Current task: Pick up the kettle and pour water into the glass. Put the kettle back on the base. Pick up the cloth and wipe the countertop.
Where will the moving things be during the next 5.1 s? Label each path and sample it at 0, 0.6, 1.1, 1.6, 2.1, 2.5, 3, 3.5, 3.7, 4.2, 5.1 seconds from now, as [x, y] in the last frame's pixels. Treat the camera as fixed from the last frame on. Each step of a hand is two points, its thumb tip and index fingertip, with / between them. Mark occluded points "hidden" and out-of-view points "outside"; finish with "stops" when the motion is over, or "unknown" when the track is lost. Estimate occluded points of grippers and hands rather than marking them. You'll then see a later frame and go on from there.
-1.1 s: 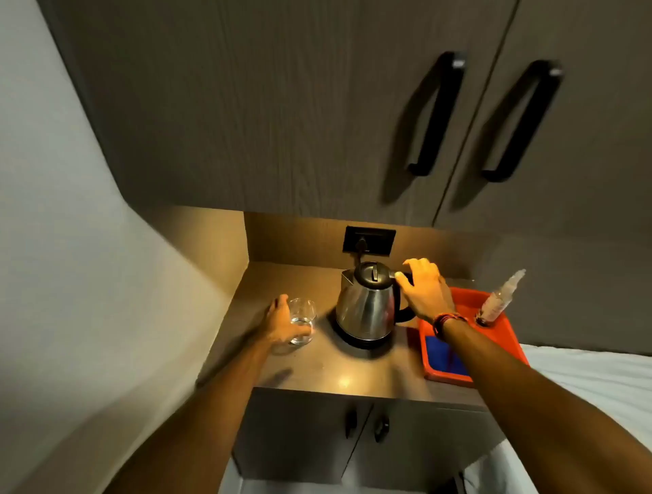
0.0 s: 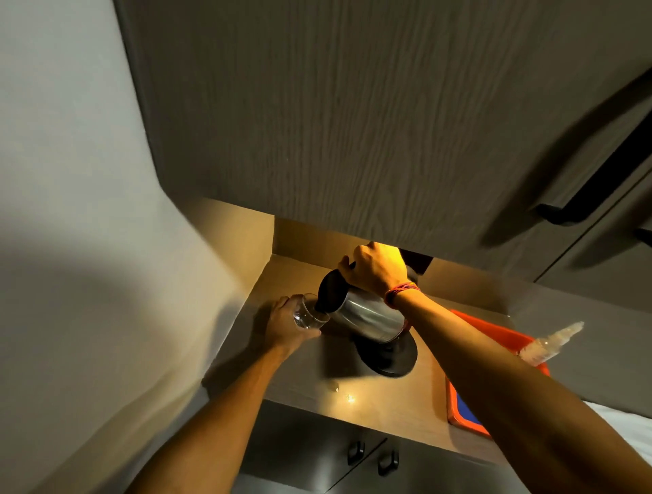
stainless steel kettle: [365, 309] [341, 303] [338, 301] [375, 308] [396, 319] [392, 325] [402, 327] stops
clear drinking glass: [309, 313] [295, 315] [294, 316] [313, 308] [319, 314] [324, 312] [326, 313] [322, 319] [322, 319] [322, 319] [324, 309]
blue folded cloth: [467, 409] [467, 409] [467, 409] [467, 409] [467, 409] [467, 409] [467, 409] [482, 405] [477, 403] [452, 375] [331, 377]
left hand: [324, 333]/[310, 303] [305, 339]/[292, 307] [304, 341]/[284, 308] [327, 332]/[309, 298] [333, 335]/[312, 302] [339, 333]/[318, 300] [348, 331]/[320, 290] [471, 396]/[463, 385] [468, 404]/[459, 402] [442, 373]/[442, 387] [343, 329]/[317, 299]
right hand: [356, 278]/[377, 283] [312, 268]/[330, 279] [304, 268]/[327, 280] [382, 255]/[396, 277] [445, 290]/[449, 314] [441, 294]/[444, 318] [453, 300]/[453, 324] [499, 394]/[508, 401] [482, 400]/[496, 407] [472, 377]/[473, 372] [315, 390]/[323, 361]

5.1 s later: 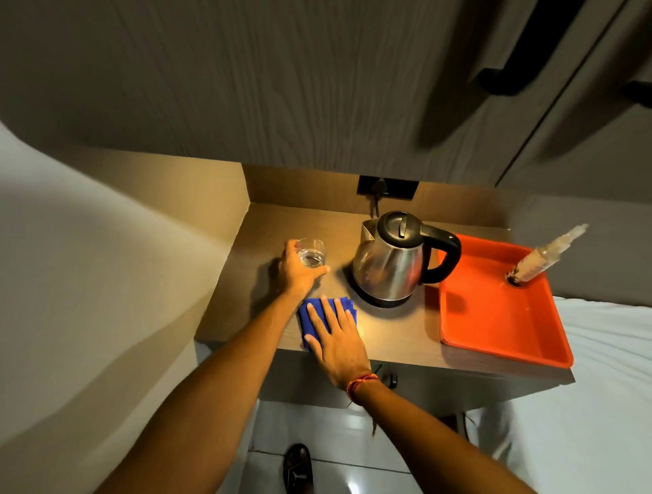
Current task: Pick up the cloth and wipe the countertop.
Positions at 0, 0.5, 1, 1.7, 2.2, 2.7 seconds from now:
clear drinking glass: [311, 254] [236, 262] [254, 253] [304, 259] [297, 266] [297, 266]
blue folded cloth: [326, 320] [317, 260] [289, 302] [337, 324] [360, 313] [480, 316]
left hand: [331, 271]/[301, 245] [260, 272]/[226, 246] [276, 267]/[247, 241] [325, 275]/[292, 245] [366, 302]/[349, 299] [492, 314]/[469, 291]
right hand: [308, 335]/[315, 306] [298, 265]/[312, 244] [281, 318]/[284, 290] [341, 320]/[347, 301] [369, 305]/[365, 319] [498, 315]/[508, 311]

